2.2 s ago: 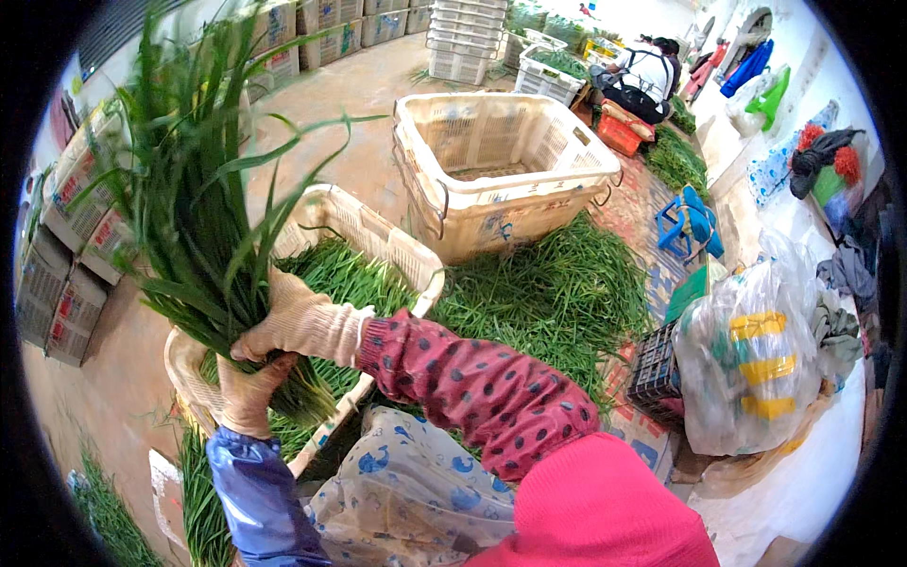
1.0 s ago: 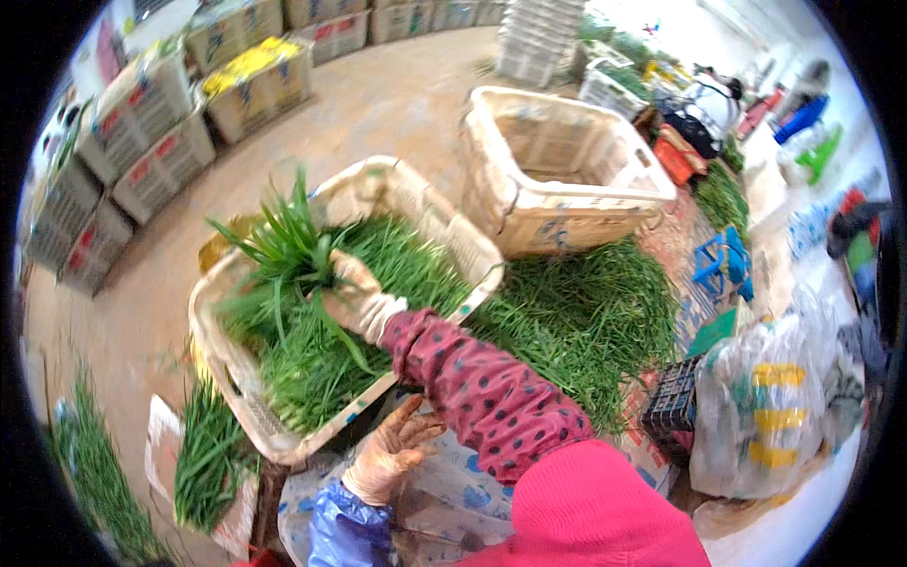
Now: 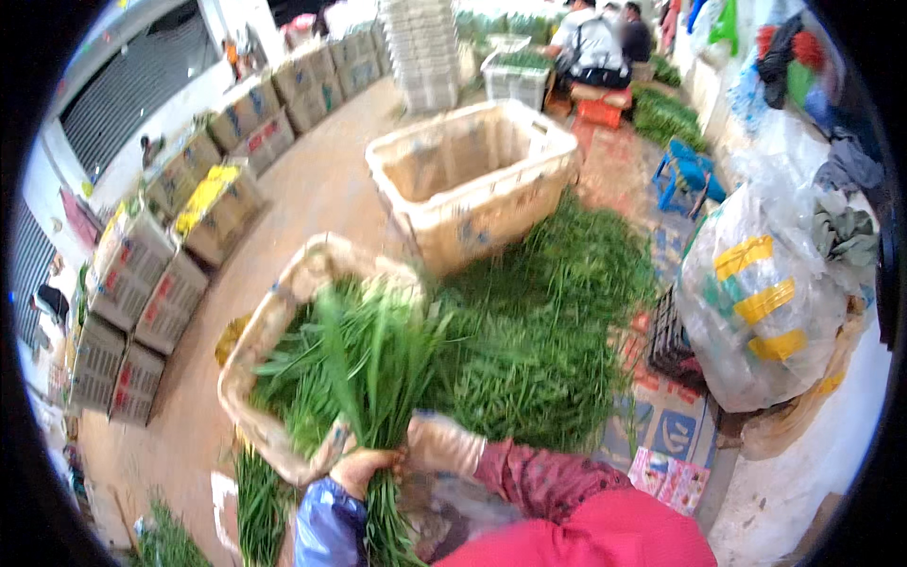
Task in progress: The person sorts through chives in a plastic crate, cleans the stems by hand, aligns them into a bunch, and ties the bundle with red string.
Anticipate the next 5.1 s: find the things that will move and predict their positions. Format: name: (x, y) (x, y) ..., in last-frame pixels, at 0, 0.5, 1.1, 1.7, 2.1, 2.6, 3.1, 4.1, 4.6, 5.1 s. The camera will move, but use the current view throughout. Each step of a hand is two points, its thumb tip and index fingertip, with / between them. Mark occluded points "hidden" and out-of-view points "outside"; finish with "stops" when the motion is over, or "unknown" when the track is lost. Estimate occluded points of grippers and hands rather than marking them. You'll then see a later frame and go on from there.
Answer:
bunch of green chives: (378, 404) (413, 496) (403, 514) (422, 498) (421, 503) (413, 503) (400, 503) (395, 515) (404, 506) (402, 504)
left hand: (398, 457)/(401, 440) (429, 541)/(432, 517) outside (400, 552)/(408, 520) (396, 546)/(406, 510) (389, 537)/(387, 493) (387, 547)/(374, 511) (378, 556)/(365, 521) (377, 561)/(358, 523) (377, 559)/(355, 524)
right hand: (408, 427)/(387, 425) (473, 367)/(461, 372) (434, 434)/(436, 418) (460, 414)/(461, 416) (385, 476)/(339, 434) (461, 432)/(420, 421) (453, 388)/(433, 383) (385, 428)/(371, 406) (411, 322)/(403, 325) (435, 378)/(431, 377)

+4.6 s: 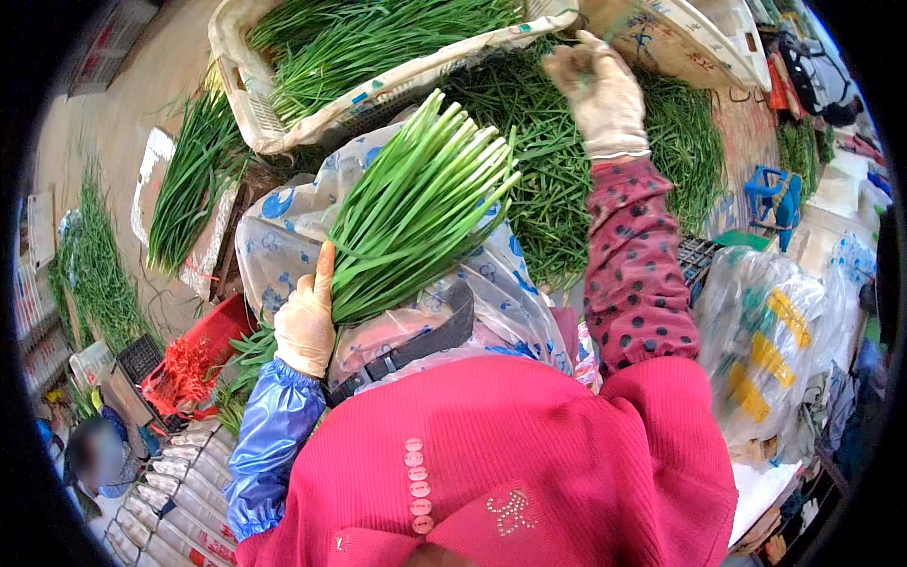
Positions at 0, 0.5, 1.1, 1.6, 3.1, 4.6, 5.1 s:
bunch of green chives: (390, 241) (385, 236) (374, 241) (343, 240) (339, 250) (432, 251) (416, 258)
left hand: (314, 302)/(321, 244) (315, 300)/(314, 243) (327, 300)/(317, 248) (332, 355)/(345, 326) (320, 350)/(350, 319) (427, 262)/(408, 191) (388, 232)/(393, 214)
right hand: (589, 47)/(568, 39) (548, 117)/(538, 112) (560, 150)/(554, 146) (465, 132)/(454, 116) (530, 159)/(517, 156) (511, 119)/(446, 125) (513, 225)/(475, 184)

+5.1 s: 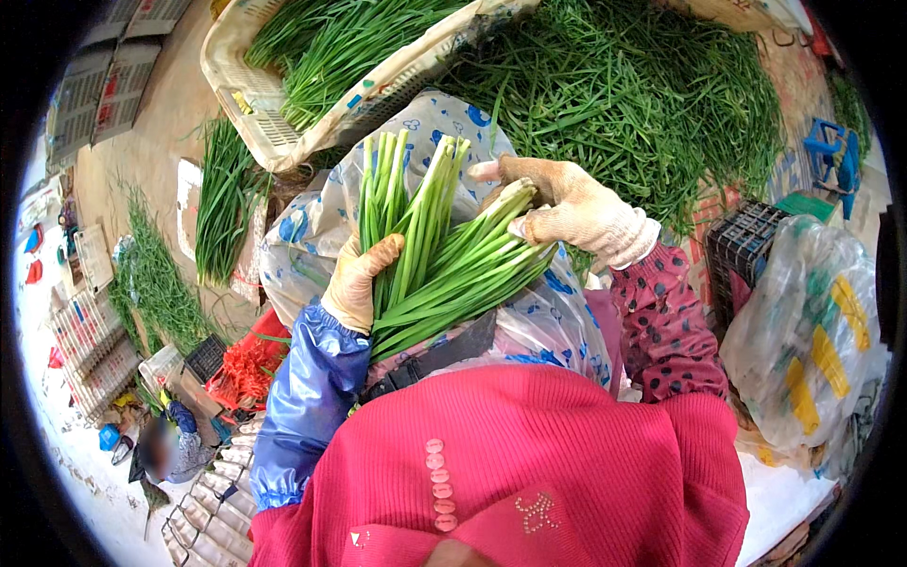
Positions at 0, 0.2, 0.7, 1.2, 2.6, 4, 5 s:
bunch of green chives: (425, 269) (430, 269) (434, 267) (450, 261) (251, 176) (248, 174) (254, 205)
left hand: (399, 242)/(406, 219) (399, 246)/(407, 222) (403, 243)/(412, 223) (432, 266)/(434, 215) (183, 231)/(180, 167) (248, 250)/(202, 235) (249, 266)/(202, 242)
right hand: (523, 229)/(481, 182) (508, 206)/(490, 194) (763, 77)/(765, 71) (509, 239)/(496, 143) (105, 291)/(89, 175) (223, 239)/(208, 231) (330, 116)/(324, 114)

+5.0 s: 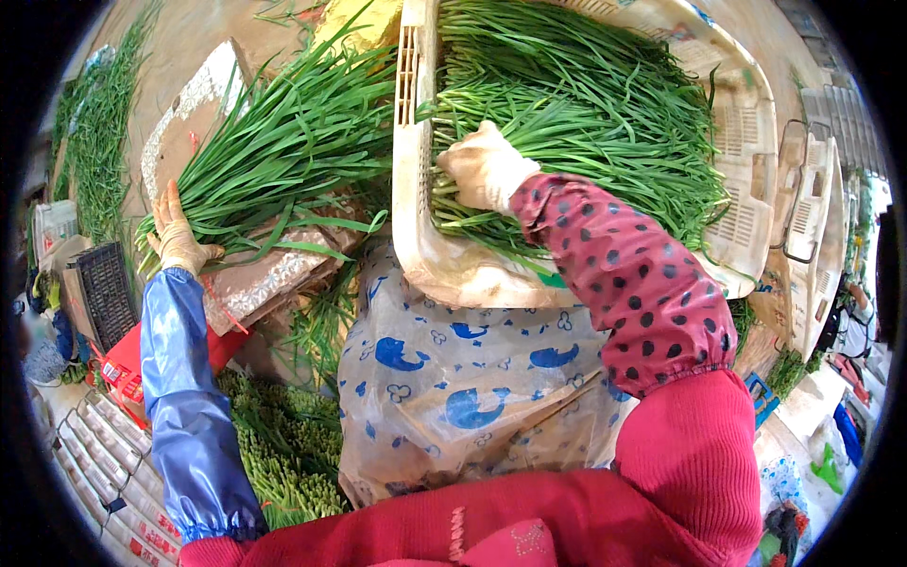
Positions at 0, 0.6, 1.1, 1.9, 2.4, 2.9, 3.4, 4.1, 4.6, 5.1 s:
bunch of green chives: (517, 163) (615, 117) (624, 120) (609, 142) (824, 397) (676, 428) (762, 391) (666, 137) (756, 210) (723, 414)
left hand: (216, 254)/(171, 179) (254, 243)/(203, 143) (497, 146)/(508, 197) (534, 179)/(538, 152) (653, 479)/(676, 430) (658, 440)/(662, 404) (695, 465)/(729, 397) (641, 125)/(641, 119) (673, 363)/(704, 255) (717, 412)/(748, 370)
right hand: (465, 183)/(457, 171) (605, 73)/(623, 51) (623, 84)/(635, 64) (590, 114)/(591, 79) (784, 426)/(832, 416) (579, 546)/(571, 544) (758, 434)/(759, 371) (673, 239)/(696, 154) (760, 194)/(755, 166) (748, 441)/(746, 428)

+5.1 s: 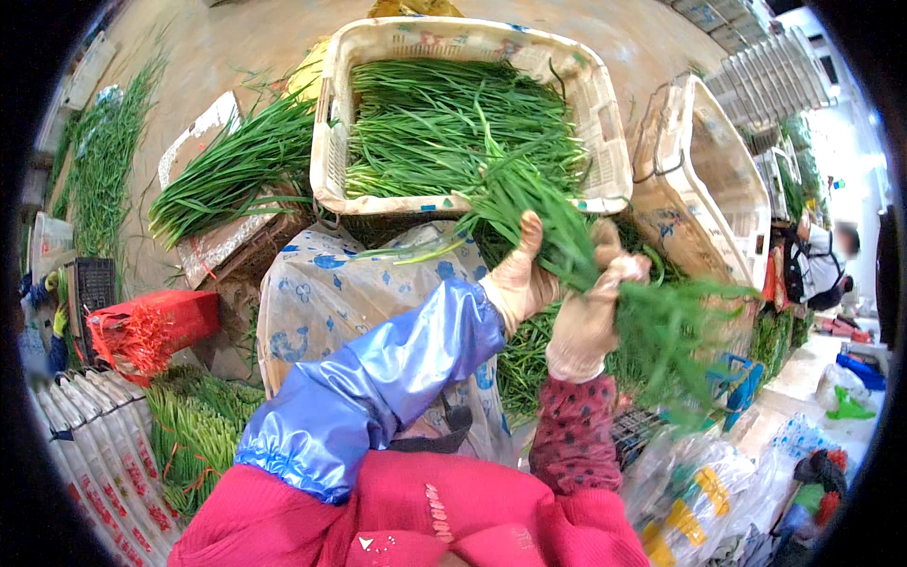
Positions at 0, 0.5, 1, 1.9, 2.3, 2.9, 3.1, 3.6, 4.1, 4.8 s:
bunch of green chives: (560, 241) (535, 270) (470, 315) (436, 364) (420, 354) (394, 355) (378, 349) (373, 349) (392, 358) (381, 358)
loose chive stalk: hidden hidden (474, 232) (474, 232) (500, 233) (590, 289) (536, 299) hidden hidden hidden
left hand: (521, 214)/(584, 214) (528, 311)/(539, 279) (429, 339)/(455, 306) (384, 413)/(422, 386) (364, 411)/(398, 382) (352, 420)/(368, 394) (330, 415)/(343, 390) (333, 413)/(349, 382) (339, 413)/(357, 375) (342, 407)/(355, 374)
right hand: (616, 267)/(606, 255) (516, 335)/(523, 297) (560, 275)/(572, 268) (505, 338)/(504, 297) (492, 282)/(491, 273) (580, 307)/(576, 307) (509, 364)/(503, 328) (582, 309)/(581, 300) (481, 318)/(485, 313) (644, 279)/(633, 266)

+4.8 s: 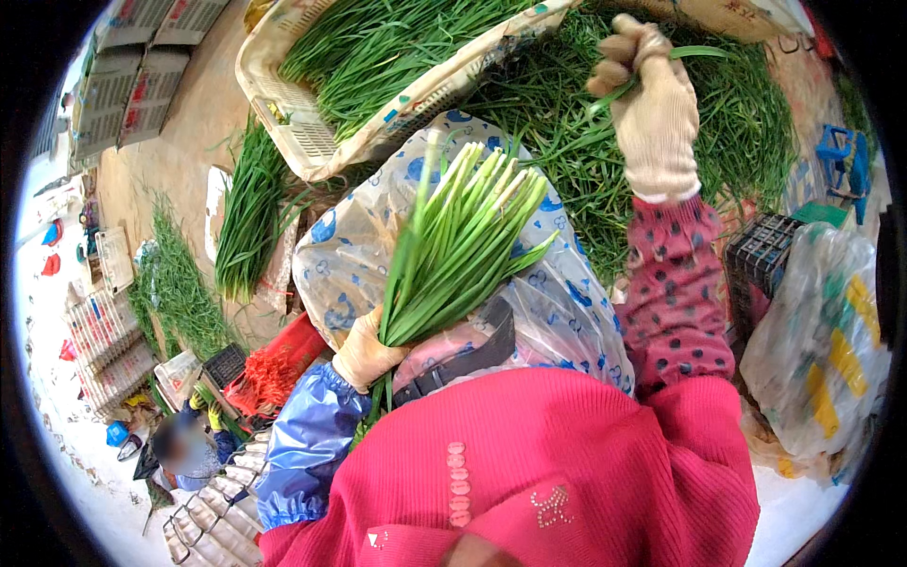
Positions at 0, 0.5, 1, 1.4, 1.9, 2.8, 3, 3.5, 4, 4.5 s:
bunch of green chives: (437, 276) (429, 279) (421, 286) (426, 297) (420, 305) (417, 307) (420, 306) (424, 285) (394, 247) (382, 258)
left hand: (420, 342)/(419, 304) (406, 340)/(404, 311) (365, 326)/(390, 292) (361, 333)/(396, 292) (355, 333)/(405, 292) (358, 334)/(414, 289) (358, 336)/(414, 292) (361, 337)/(372, 281) (401, 348)/(409, 283) (396, 345)/(403, 303)
right hand: (634, 36)/(607, 29) (514, 229)/(467, 149) (566, 121)/(564, 107) (528, 196)/(534, 187) (580, 175)/(531, 143) (648, 140)/(645, 122) (606, 177)/(612, 167) (625, 185)/(631, 167) (512, 215)/(472, 134) (536, 302)/(502, 301)

